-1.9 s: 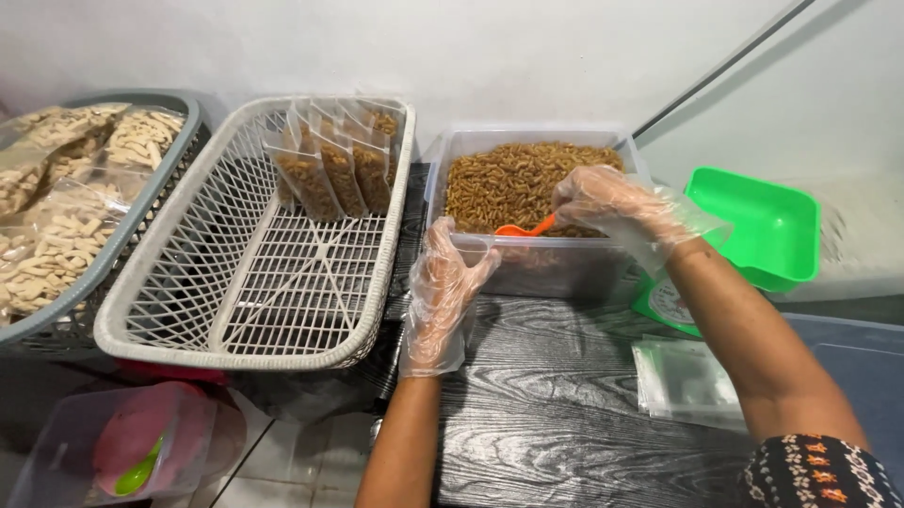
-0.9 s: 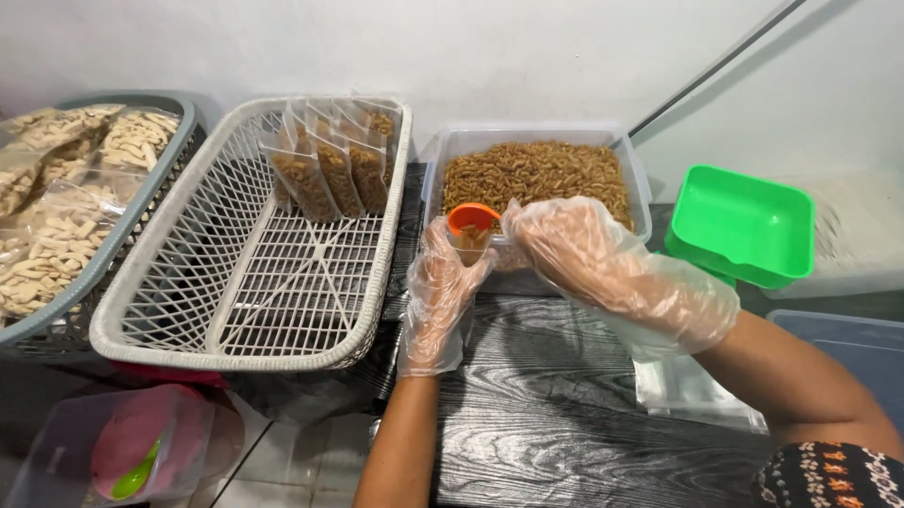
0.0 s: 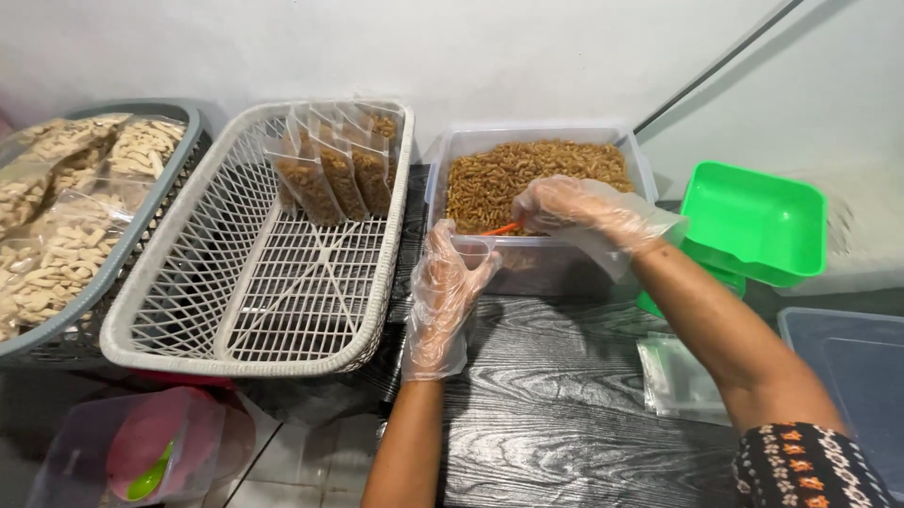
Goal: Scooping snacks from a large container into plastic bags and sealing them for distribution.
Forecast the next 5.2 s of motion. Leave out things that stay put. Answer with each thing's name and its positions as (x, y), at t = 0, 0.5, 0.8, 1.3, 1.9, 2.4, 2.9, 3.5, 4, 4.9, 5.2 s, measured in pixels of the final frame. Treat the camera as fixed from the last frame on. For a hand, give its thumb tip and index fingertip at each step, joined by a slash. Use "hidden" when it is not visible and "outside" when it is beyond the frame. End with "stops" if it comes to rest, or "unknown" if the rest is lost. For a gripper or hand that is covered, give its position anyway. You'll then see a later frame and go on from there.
orange plastic scoop: (501, 230) (532, 229) (523, 202) (494, 209) (486, 189) (528, 229) (538, 236) (498, 196) (481, 215) (525, 229) (541, 231)
right hand: (519, 232)/(520, 210) (567, 209)/(563, 211) (571, 179)/(557, 179) (525, 208)/(540, 214) (531, 209)/(538, 212) (559, 220)/(555, 217) (568, 220)/(565, 216) (546, 179)/(534, 178) (538, 220)/(539, 235) (558, 222)/(546, 215) (567, 210)/(562, 202)

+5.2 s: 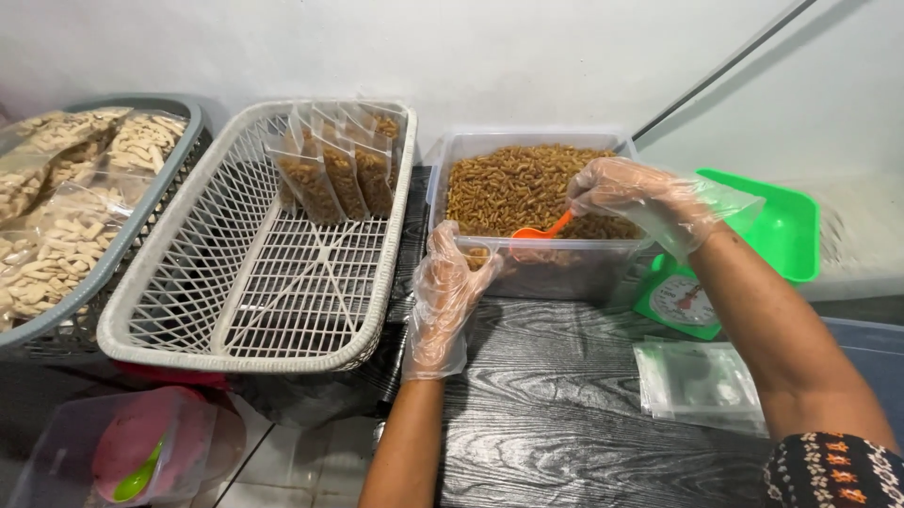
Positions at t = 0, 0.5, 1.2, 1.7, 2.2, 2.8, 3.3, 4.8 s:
orange plastic scoop: (542, 234) (522, 198) (488, 212) (491, 220) (540, 233) (539, 228) (494, 204) (521, 240)
clear plastic snack bag: (476, 260) (475, 259) (476, 254) (475, 253) (475, 257) (476, 256) (476, 254) (507, 324)
left hand: (497, 259)/(456, 227) (497, 259)/(455, 225) (499, 259)/(457, 228) (500, 258)/(458, 226) (498, 259)/(457, 225) (498, 260)/(458, 227) (499, 262)/(459, 230) (547, 348)/(475, 297)
right hand: (568, 213)/(563, 205) (563, 178)/(557, 172) (530, 238)/(538, 245) (529, 218)/(520, 214) (573, 217)/(567, 214) (585, 202)/(569, 198) (554, 205)/(547, 207) (511, 318)/(535, 324)

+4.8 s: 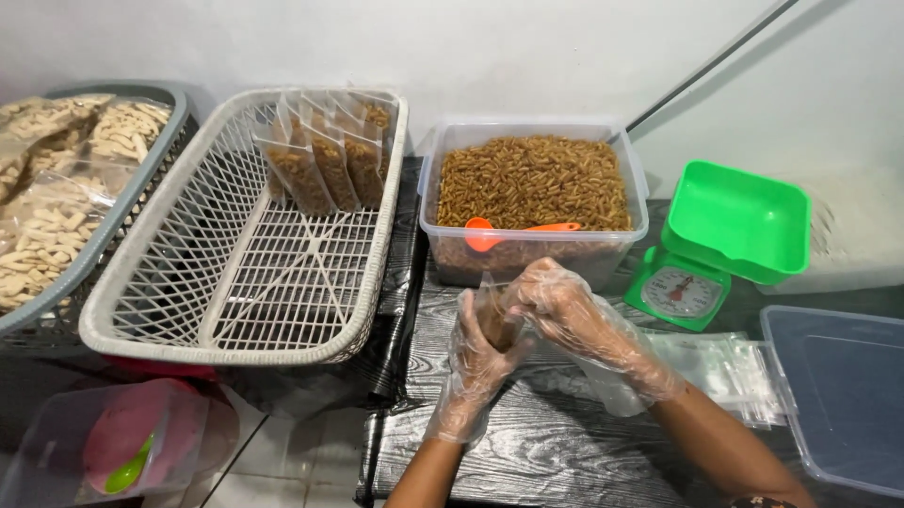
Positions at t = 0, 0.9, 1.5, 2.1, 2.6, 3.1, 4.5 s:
clear plastic snack bag: (496, 316) (516, 313) (523, 316) (519, 316) (517, 309) (511, 312) (529, 317)
left hand: (536, 340)/(464, 290) (492, 334)/(489, 314) (480, 325)/(485, 319) (476, 321)/(481, 316) (476, 315)/(476, 317) (476, 317)/(475, 319) (481, 320)/(476, 315)
right hand: (499, 310)/(523, 316) (543, 286)/(564, 295) (557, 282)/(562, 289) (557, 287)/(562, 295) (552, 282)/(557, 291) (543, 295)/(550, 305) (527, 311)/(534, 308)

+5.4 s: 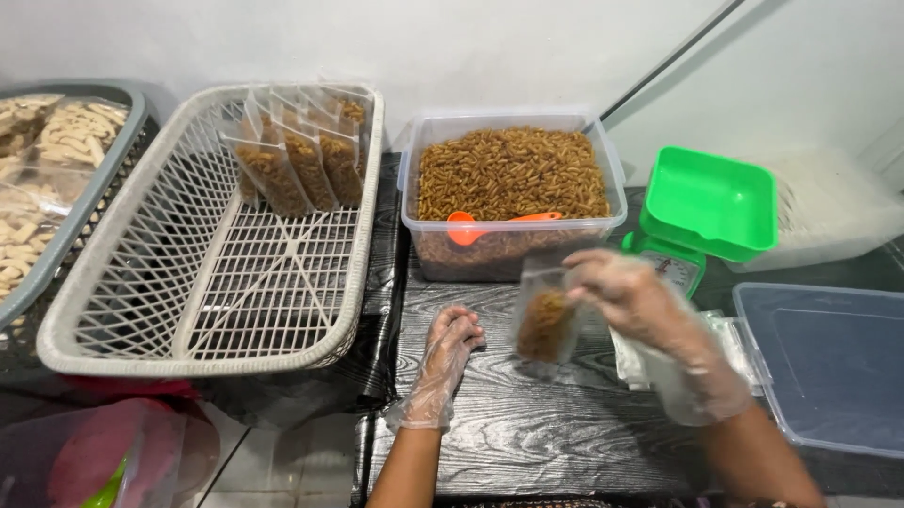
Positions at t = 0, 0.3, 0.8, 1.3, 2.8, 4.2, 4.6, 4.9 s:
clear plastic snack bag: (545, 313) (710, 196) (756, 150) (739, 165) (716, 208) (645, 216) (488, 318) (481, 314)
left hand: (467, 316)/(463, 310) (468, 319)/(464, 314) (467, 319)/(464, 313) (467, 319)/(464, 314) (467, 319)/(465, 314) (472, 325)/(470, 311) (526, 341)/(503, 306) (509, 328)/(492, 311)
right hand: (574, 293)/(579, 293) (796, 153)/(810, 148) (832, 109)/(840, 108) (785, 125)/(792, 136) (779, 271)/(798, 276) (730, 161)/(710, 172) (506, 294)/(503, 288) (515, 207)/(511, 198)

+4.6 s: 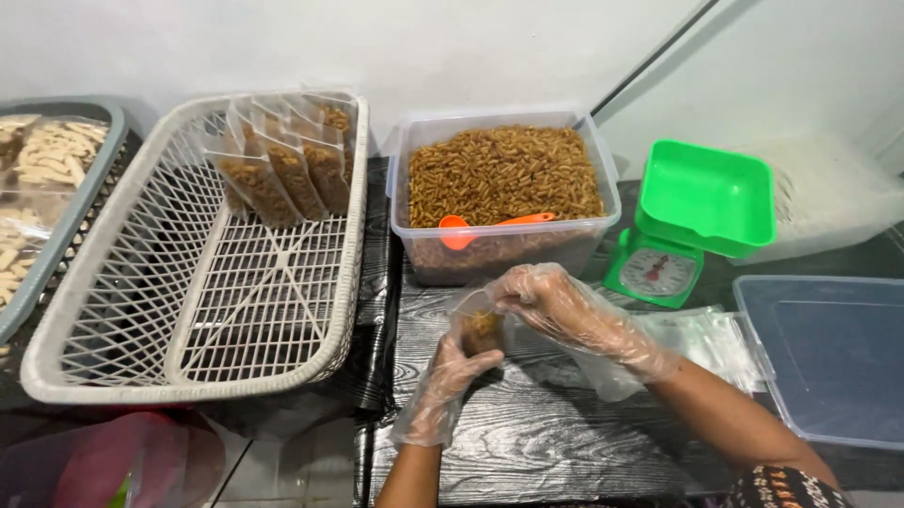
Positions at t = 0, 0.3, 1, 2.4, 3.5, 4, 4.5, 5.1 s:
orange plastic scoop: (487, 227) (487, 227) (455, 215) (491, 230) (485, 249) (488, 193) (490, 240) (490, 240)
clear plastic snack bag: (482, 325) (476, 319) (475, 319) (474, 313) (474, 313) (475, 315) (484, 329) (529, 315)
left hand: (522, 346)/(498, 311) (505, 334)/(487, 316) (505, 331)/(486, 312) (509, 339)/(489, 312) (509, 340)/(494, 315) (508, 346)/(493, 320) (516, 355)/(506, 326) (469, 319)/(471, 325)
right hand: (498, 301)/(495, 295) (504, 211)/(500, 202) (487, 208)/(495, 203) (529, 213)/(535, 208) (555, 263)/(536, 250) (513, 195)/(519, 190) (492, 311)/(491, 296) (569, 286)/(577, 295)

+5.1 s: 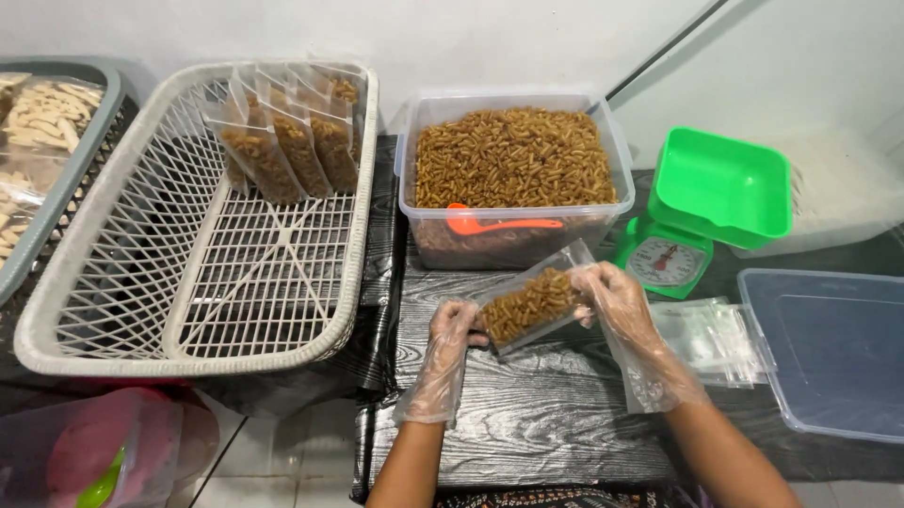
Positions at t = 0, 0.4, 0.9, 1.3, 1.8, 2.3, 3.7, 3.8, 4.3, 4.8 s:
clear plastic snack bag: (533, 302) (534, 299) (540, 297) (537, 296) (542, 301) (774, 151) (743, 158) (743, 158) (762, 134) (562, 313)
left hand: (472, 304)/(473, 311) (490, 316)/(487, 317) (500, 332)/(484, 306) (490, 314)/(487, 319) (496, 323)/(493, 332) (497, 325)/(493, 333) (498, 326)/(492, 324) (498, 326)/(492, 324) (497, 326)/(493, 325) (488, 319)/(494, 310)
right hand: (575, 273)/(583, 283) (582, 277)/(583, 288) (586, 277)/(586, 287) (581, 278)/(580, 288) (586, 276)/(584, 288) (863, 99)/(865, 100) (787, 115)/(800, 89) (780, 120)/(793, 93) (810, 79)/(821, 82) (572, 268)/(581, 273)

